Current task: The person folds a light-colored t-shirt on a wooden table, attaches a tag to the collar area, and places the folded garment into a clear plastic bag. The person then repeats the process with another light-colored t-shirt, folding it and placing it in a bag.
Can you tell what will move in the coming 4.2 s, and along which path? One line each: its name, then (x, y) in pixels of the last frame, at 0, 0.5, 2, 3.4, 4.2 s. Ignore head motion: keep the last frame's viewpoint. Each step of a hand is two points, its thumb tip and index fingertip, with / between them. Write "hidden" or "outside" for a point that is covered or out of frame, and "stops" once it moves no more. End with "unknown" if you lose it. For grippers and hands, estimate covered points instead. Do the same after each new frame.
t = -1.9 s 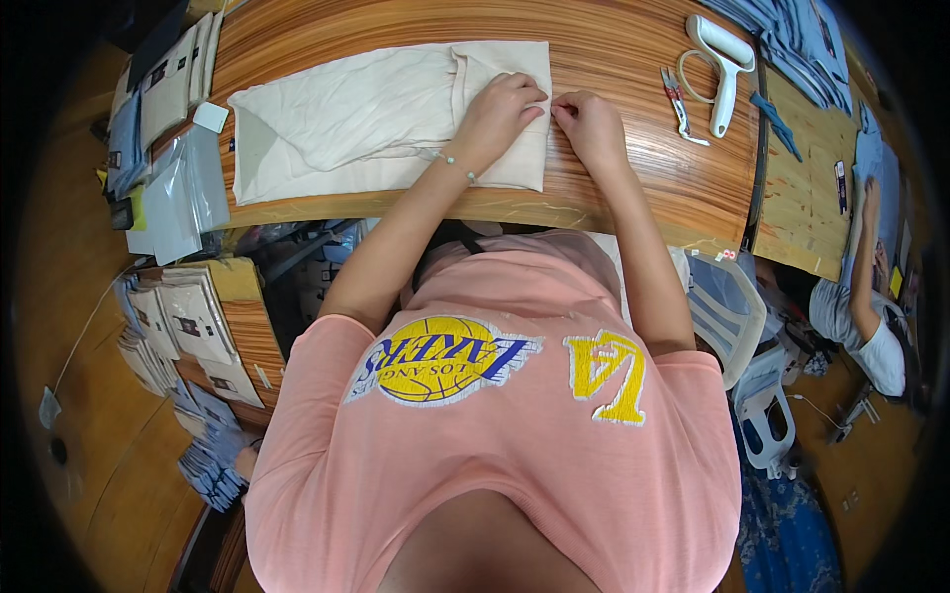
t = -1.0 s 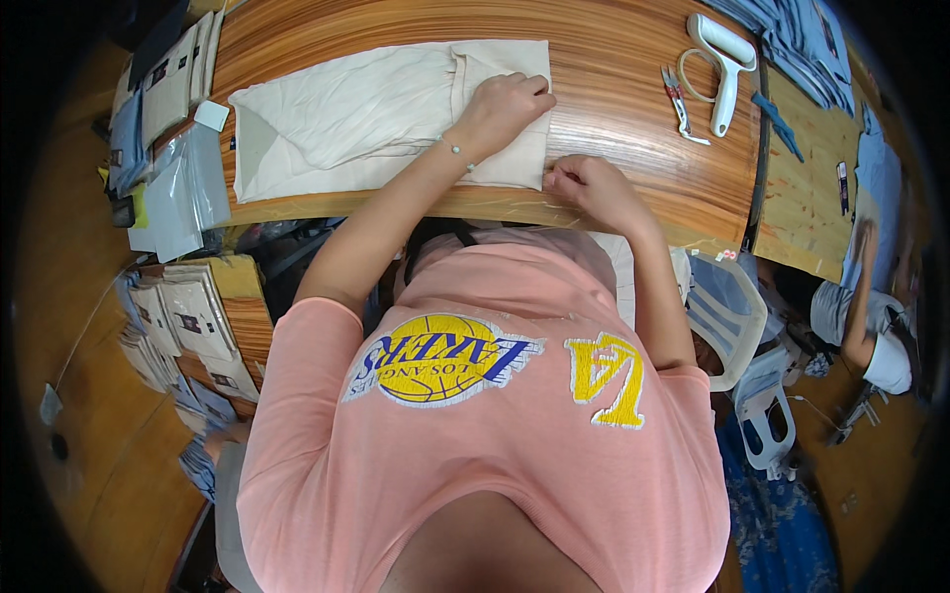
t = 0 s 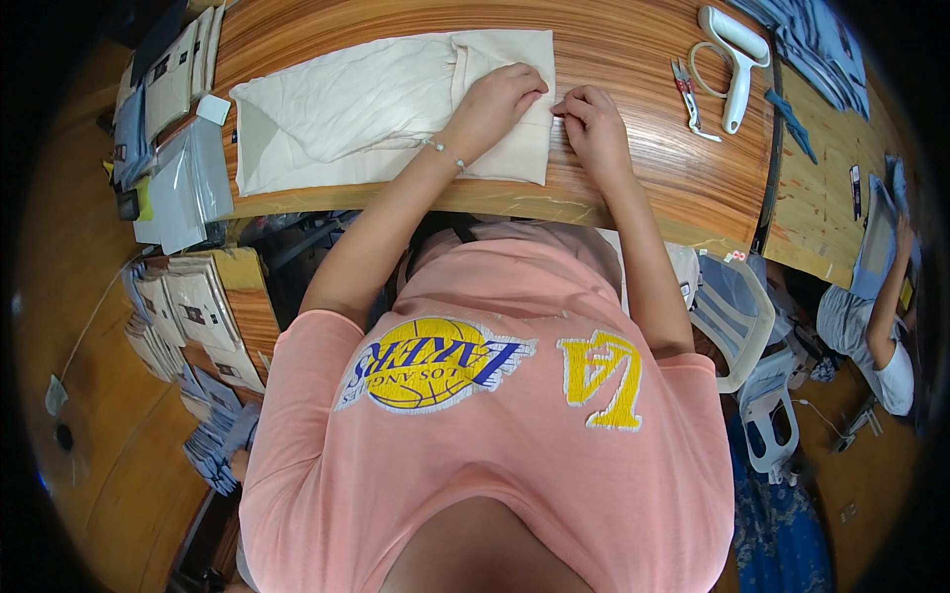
left hand: (540, 95)/(542, 88) (542, 105)/(545, 88) (546, 85)/(544, 81) (528, 110)/(533, 89) (498, 104)/(496, 95)

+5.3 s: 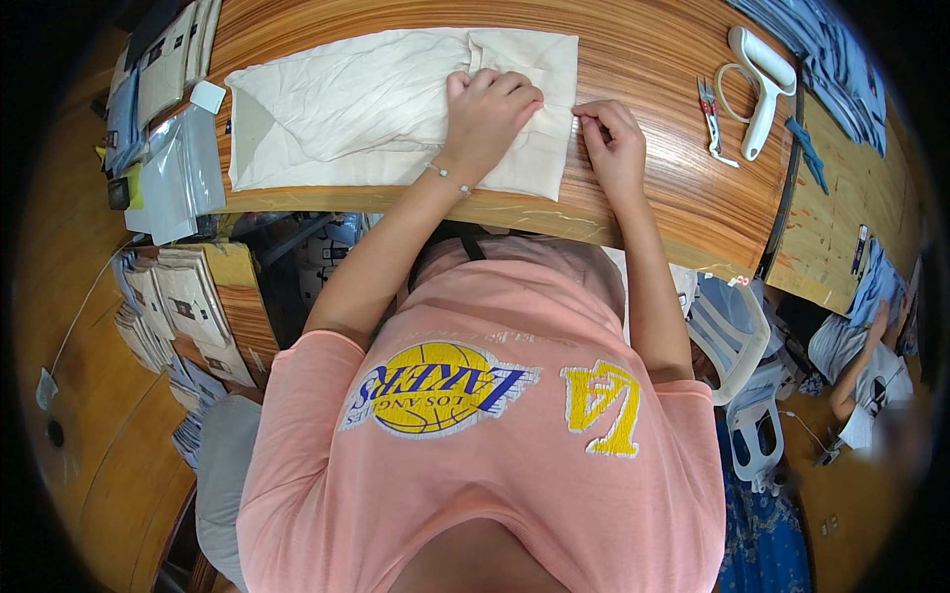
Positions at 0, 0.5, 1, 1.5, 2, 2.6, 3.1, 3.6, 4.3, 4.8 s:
cream polo shirt: (399, 108) (399, 108) (376, 108) (368, 129) (397, 95) (390, 93) (407, 78) (416, 46) (405, 43) (394, 82)
left hand: (538, 104)/(534, 98) (528, 94)/(524, 93) (560, 189)/(538, 124) (396, 172)/(447, 161) (323, 109)/(315, 100) (304, 114)/(309, 117) (321, 85)/(324, 87) (314, 65)/(315, 74) (325, 71)/(301, 81) (328, 99)/(308, 106)
right hand: (590, 119)/(580, 114) (588, 119)/(580, 109) (571, 81)/(516, 79) (539, 100)/(497, 120) (419, 14)/(433, 10) outside/(384, 6) outside/(374, 4) outside outside outside

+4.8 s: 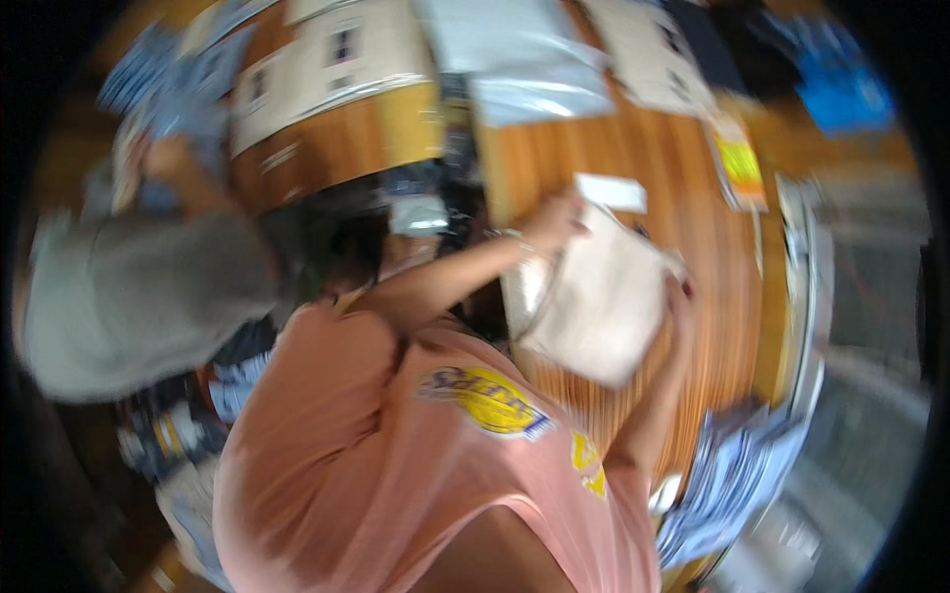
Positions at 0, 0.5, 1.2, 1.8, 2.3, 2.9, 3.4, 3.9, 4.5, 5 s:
left hand: (586, 233)/(579, 211) (571, 239)/(569, 232) (627, 269)/(626, 265) (629, 277)/(627, 273) (629, 260)/(626, 257) (619, 285)/(628, 275) (626, 280)/(630, 276) (626, 277)/(624, 273) (628, 281)/(632, 274) (611, 298)/(640, 267)
right hand: (669, 274)/(670, 265) (664, 286)/(671, 289) (663, 286)/(670, 287) (664, 283)/(672, 284) (665, 282)/(672, 283) (633, 288)/(639, 286) (633, 289)/(640, 287) (670, 379)/(677, 375) (619, 475)/(629, 488) (624, 474)/(623, 477)

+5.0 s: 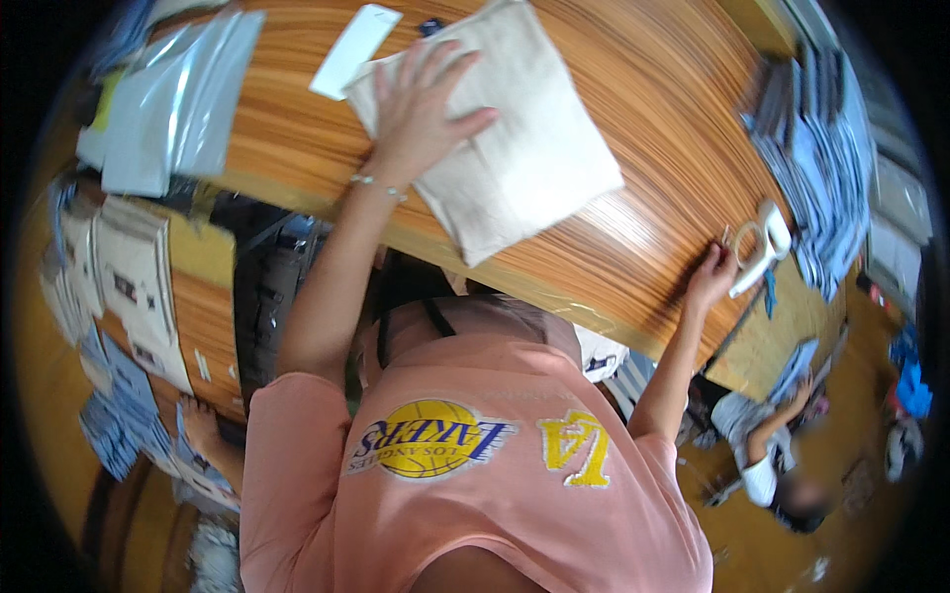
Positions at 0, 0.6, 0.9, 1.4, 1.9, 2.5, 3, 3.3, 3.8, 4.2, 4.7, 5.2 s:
red-handled thread snips: (721, 249) (498, 70) (495, 71) (498, 69) (504, 63) (507, 61) (506, 61) (507, 59) (507, 62) (508, 61) (493, 79) (488, 75)
left hand: (492, 112)/(475, 53) (499, 113)/(466, 50) (497, 111)/(462, 48) (499, 112)/(462, 46) (483, 89)/(469, 58) (473, 76)/(467, 69) (452, 60)/(450, 62) (447, 54)/(445, 44) (471, 69)/(465, 69) (464, 62)/(462, 65) stops
right hand: (717, 240)/(719, 242) (509, 79)/(513, 62) (510, 81)/(509, 62) (507, 82)/(506, 58) (501, 70)/(516, 67) (496, 66)/(509, 65) (496, 66)/(509, 64) (499, 66)/(510, 63) (498, 64)/(508, 64) (499, 65)/(510, 62) (488, 86)/(506, 74) (485, 80)/(502, 74)

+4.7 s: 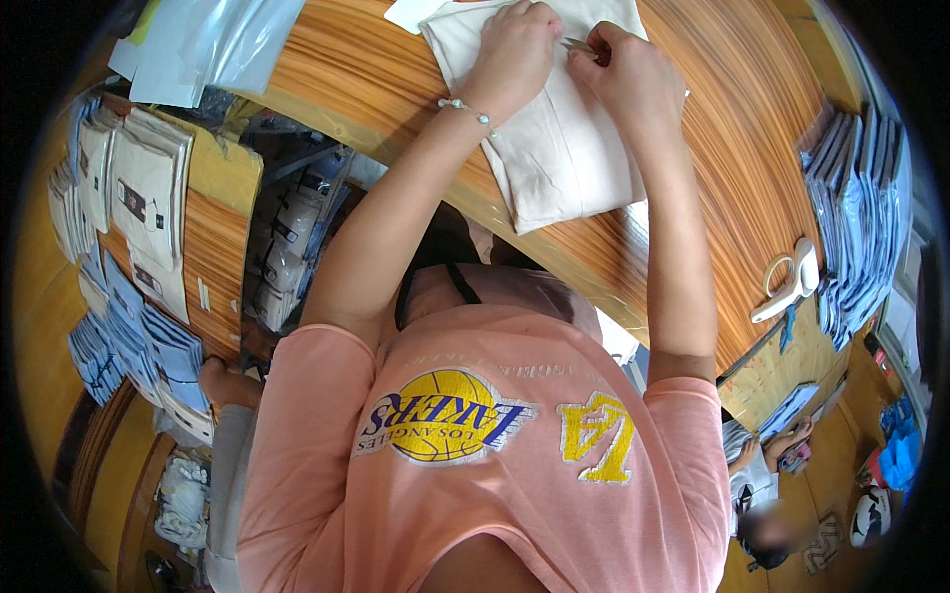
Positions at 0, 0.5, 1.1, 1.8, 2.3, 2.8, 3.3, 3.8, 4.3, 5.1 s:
cream polo shirt: (552, 107) (552, 107) (552, 107) (552, 107) (552, 107) (552, 107) (553, 103) (756, 62) (573, 150) (571, 146)
red-handled thread snips: (588, 50) (582, 45) (581, 45) (581, 44) (684, 73) (763, 217) stops
left hand: (554, 25)/(551, 25) (550, 28)/(549, 25) (555, 33)/(552, 30) (558, 34)/(555, 30) (524, 37)/(515, 35) (585, 67)/(575, 19) (447, 35)/(436, 39) unknown
right hand: (576, 57)/(595, 50) (574, 51)/(590, 49) (573, 51)/(592, 50) (572, 49)/(593, 50) (662, 71)/(682, 75) (636, 101)/(651, 68) (609, 18)/(634, 17) (829, 126)/(831, 97) (578, 287)/(579, 262) (572, 263)/(585, 252)

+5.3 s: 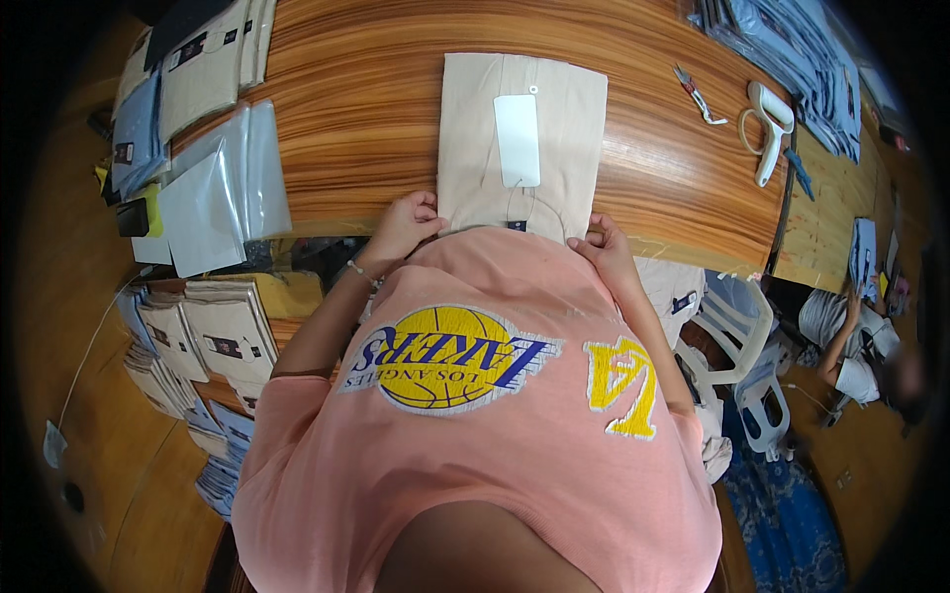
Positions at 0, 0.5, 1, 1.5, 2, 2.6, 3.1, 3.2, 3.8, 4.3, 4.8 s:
navy and white hang tag: (517, 141) (517, 141) (518, 126) (558, 143) stops
red-handled thread snips: (693, 92) (693, 92) (693, 92) (693, 92) (682, 86) (555, 128) (568, 125) (560, 126) (579, 117) (667, 138) (701, 132)
left hand: (446, 221)/(442, 208) (434, 223)/(422, 220) (535, 153)/(516, 112) (496, 134)/(497, 113) (516, 116)/(512, 109) (515, 110)/(510, 106) (520, 110)/(513, 107) (519, 114)/(512, 112) (489, 139)/(481, 135) (527, 73)/(521, 61) (434, 210)/(436, 199)
right hand: (571, 239)/(579, 224) (569, 241)/(575, 238) (568, 210)/(567, 198) (560, 156)/(569, 130) (668, 85)/(691, 79) (547, 136)/(565, 119) (558, 132)/(575, 110) (552, 134)/(568, 110) (570, 118)/(587, 102) (659, 130)/(673, 126) (657, 140)/(662, 137)

